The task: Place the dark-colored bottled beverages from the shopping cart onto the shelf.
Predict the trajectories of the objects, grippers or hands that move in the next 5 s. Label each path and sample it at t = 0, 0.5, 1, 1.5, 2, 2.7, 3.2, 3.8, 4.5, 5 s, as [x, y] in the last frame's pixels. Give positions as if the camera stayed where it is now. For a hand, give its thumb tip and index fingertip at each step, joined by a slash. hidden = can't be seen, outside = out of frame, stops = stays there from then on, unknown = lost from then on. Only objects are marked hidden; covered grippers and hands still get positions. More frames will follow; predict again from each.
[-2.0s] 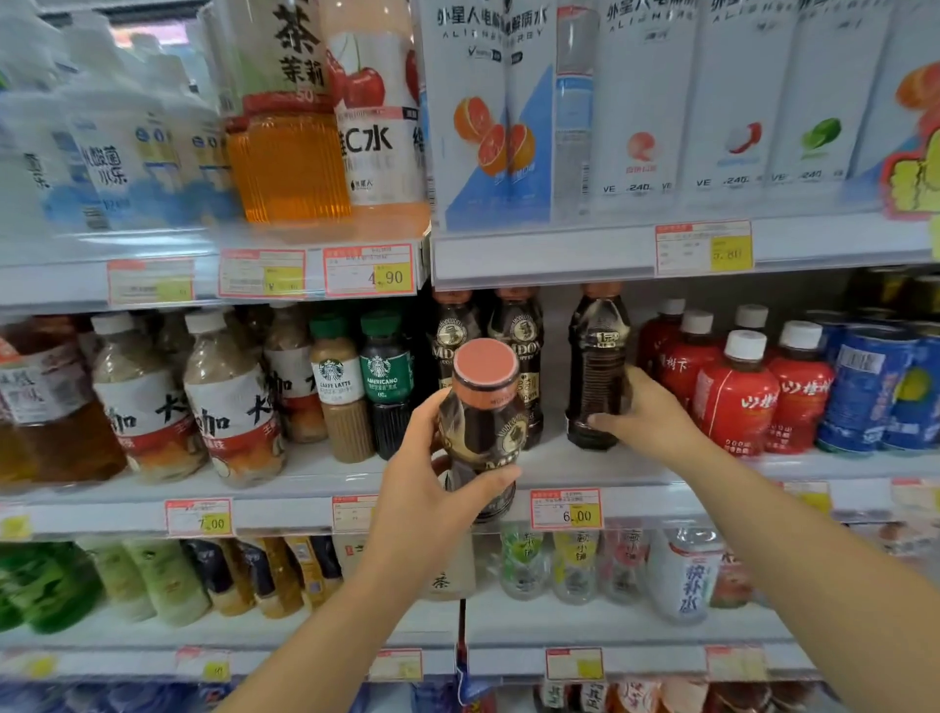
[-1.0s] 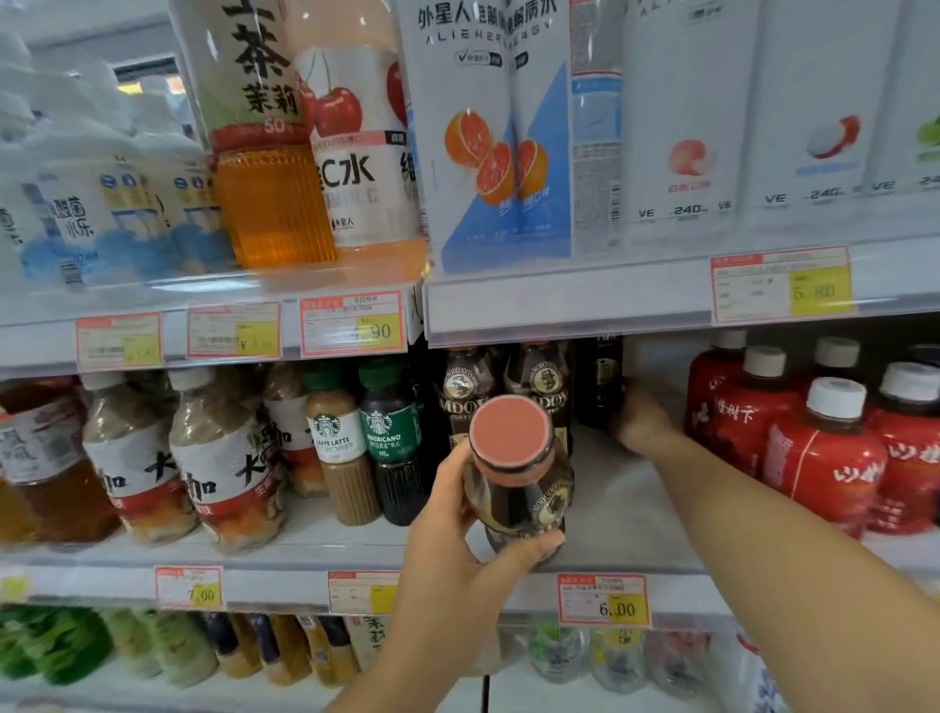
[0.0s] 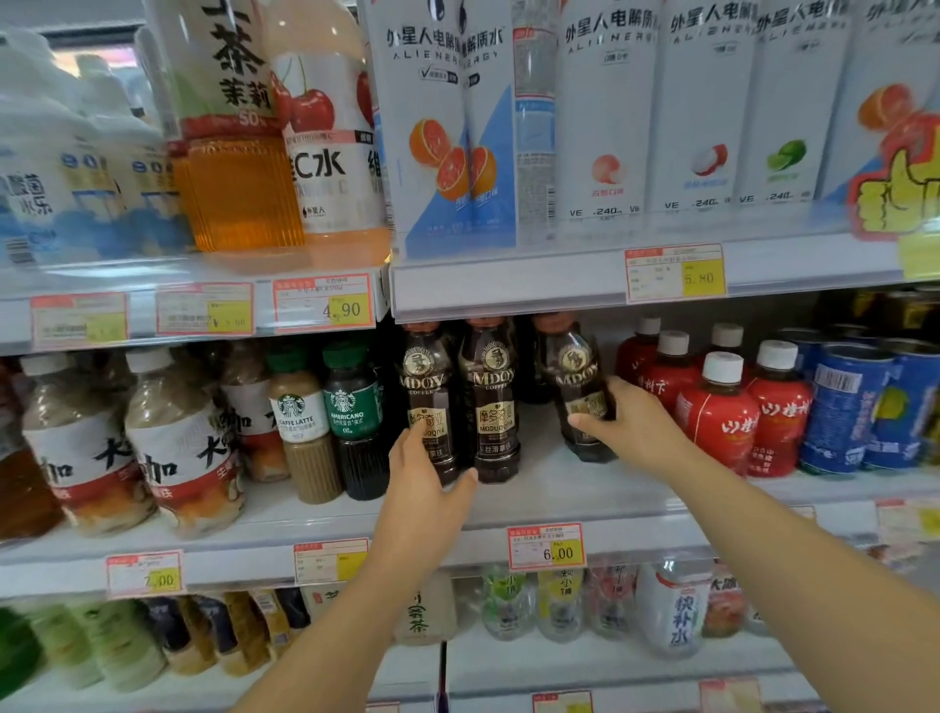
dark coffee bottle with brown cap: [577, 387] [544, 375] [545, 375] [541, 372] [552, 339] stops
dark coffee bottle with brown cap: outside outside outside outside outside outside outside outside outside [435, 539]
dark coffee bottle with brown cap: outside outside outside outside outside outside outside outside outside [620, 450]
left hand: [472, 463]/[426, 409] [456, 464]/[435, 418] [456, 467]/[441, 424] [456, 468]/[442, 424] outside outside outside outside outside [501, 586]/[439, 502]
right hand: [569, 416]/[577, 386] [524, 375]/[535, 373] [518, 383]/[521, 366] [538, 389]/[548, 360] outside outside outside outside outside/[545, 707] [628, 399]/[660, 350]

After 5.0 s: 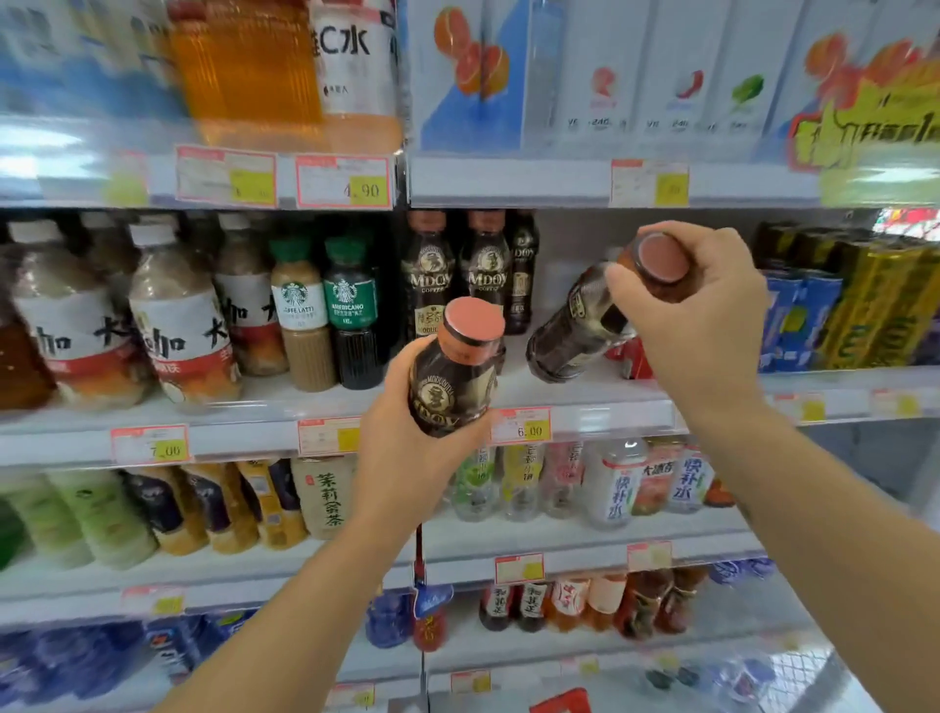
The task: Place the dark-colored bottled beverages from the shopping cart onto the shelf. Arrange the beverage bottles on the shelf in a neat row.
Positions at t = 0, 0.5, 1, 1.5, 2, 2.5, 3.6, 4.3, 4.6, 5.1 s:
dark coffee bottle with brown cap: [455, 370] [442, 348] [444, 334] [481, 313] [589, 287] [552, 301] [536, 293] stops
dark coffee bottle with brown cap: [599, 313] [552, 303] [544, 293] [528, 278] [528, 278] [528, 278] hidden hidden hidden hidden
left hand: [500, 419]/[457, 345] [477, 408]/[437, 331] [478, 395]/[437, 325] [522, 369]/[477, 295] [548, 360]/[524, 296] [478, 408]/[480, 361] [448, 530]/[463, 511] outside outside outside/[416, 705]
right hand: [612, 265]/[639, 230] [521, 260]/[550, 243] [517, 334]/[550, 314] [541, 349]/[540, 295] [562, 345]/[573, 298] [541, 332]/[550, 295] [518, 478]/[510, 449] outside outside [433, 680]/[457, 678]

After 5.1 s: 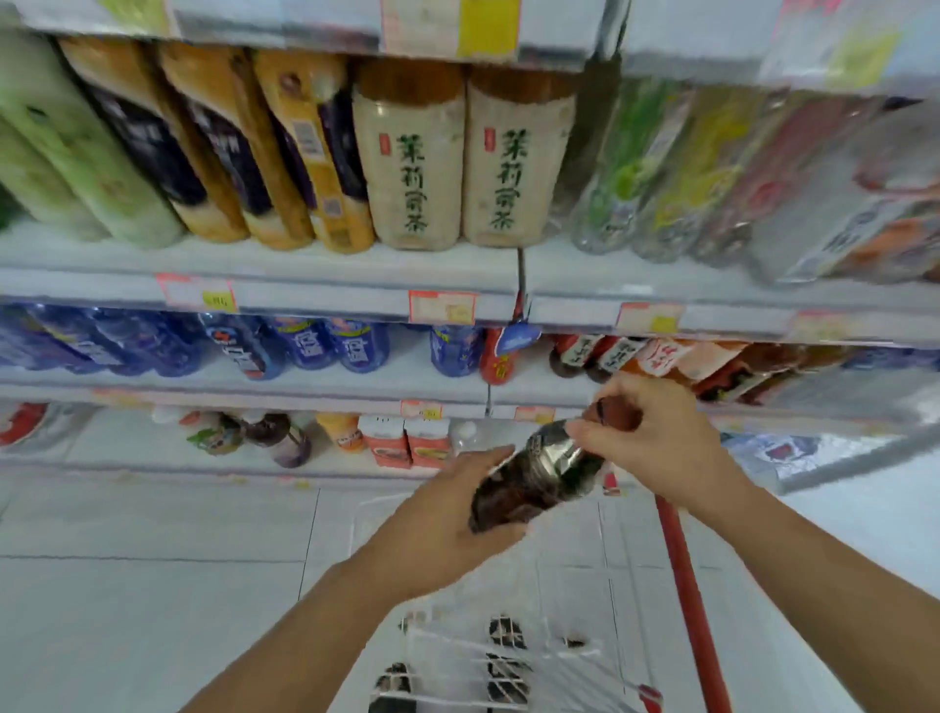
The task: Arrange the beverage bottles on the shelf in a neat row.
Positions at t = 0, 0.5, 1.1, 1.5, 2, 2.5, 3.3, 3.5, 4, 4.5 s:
dark coffee bottle with brown cap: [546, 468] hidden hidden outside outside outside outside outside stops
left hand: [529, 524]/[524, 442] [935, 257]/[901, 5] outside [727, 74]/outside [722, 72]/outside [743, 44]/outside outside outside outside outside

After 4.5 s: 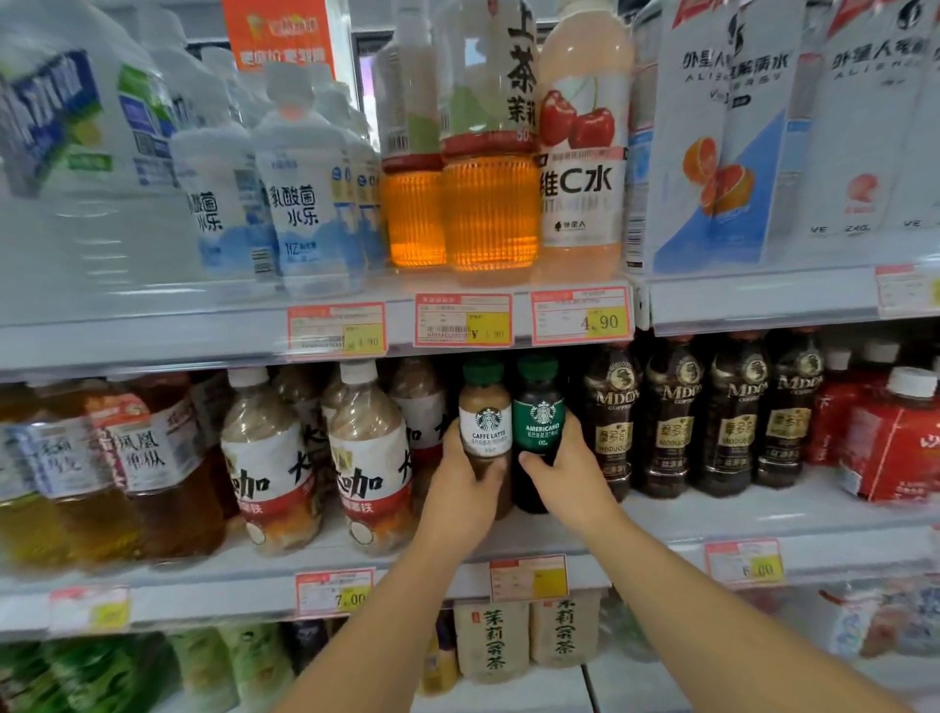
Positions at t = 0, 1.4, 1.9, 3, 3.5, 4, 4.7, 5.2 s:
coconut latte bottle with white cap: [269, 463] [269, 463] [265, 446] [233, 460] [234, 459] [240, 455] [277, 449] [281, 454]
coconut latte bottle with white cap: [372, 459] [372, 459] [394, 451] [428, 448] [428, 448] [428, 448] [429, 447] [357, 453]
coconut latte bottle with white cap: [421, 419] [421, 419] [421, 419] [379, 422] [375, 418] [383, 414] [373, 397] [373, 397]
left hand: [501, 456]/[472, 410] [361, 523]/[343, 472] [299, 488]/[212, 426] [254, 522]/[153, 450] [256, 523]/[157, 453] [257, 524]/[166, 450] [309, 508]/[209, 431] [295, 515]/[219, 425]
right hand: [521, 453]/[547, 400] [439, 532]/[425, 479] [346, 483]/[412, 426] [316, 462]/[372, 376] [308, 515]/[312, 458] [323, 508]/[339, 456] [375, 483]/[459, 420] [328, 513]/[362, 445]

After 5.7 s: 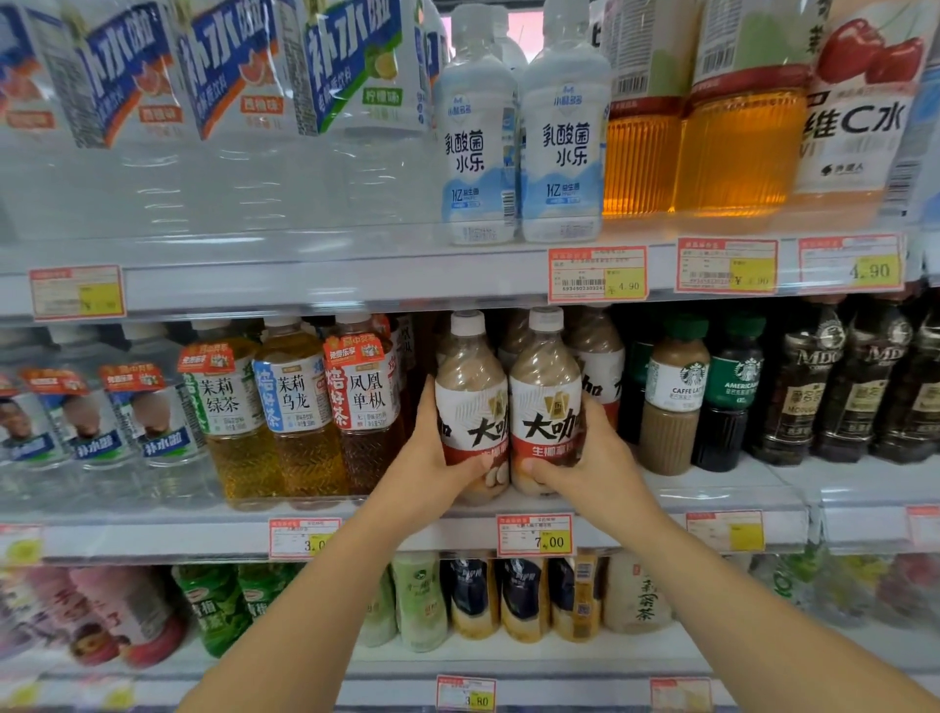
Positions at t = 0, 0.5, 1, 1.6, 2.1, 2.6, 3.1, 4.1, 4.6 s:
Starbucks latte bottle with green cap: [674, 395] [674, 395] [674, 395] [679, 389] [658, 375] [737, 380] [868, 393] [874, 453] [898, 449]
left hand: [499, 454]/[438, 367] [489, 444]/[429, 368] [493, 428]/[421, 357] [607, 460]/[631, 412] [650, 411]/[634, 350] [709, 412]/[708, 354] [748, 438]/[776, 407] [758, 471]/[772, 437] [544, 445]/[554, 413]
right hand: [517, 463]/[554, 394] [523, 461]/[552, 391] [513, 457]/[547, 383] [658, 392]/[709, 347] [647, 418]/[669, 372] [689, 426]/[718, 372] [837, 442]/[863, 374] [882, 461]/[867, 415] [580, 368]/[610, 306]

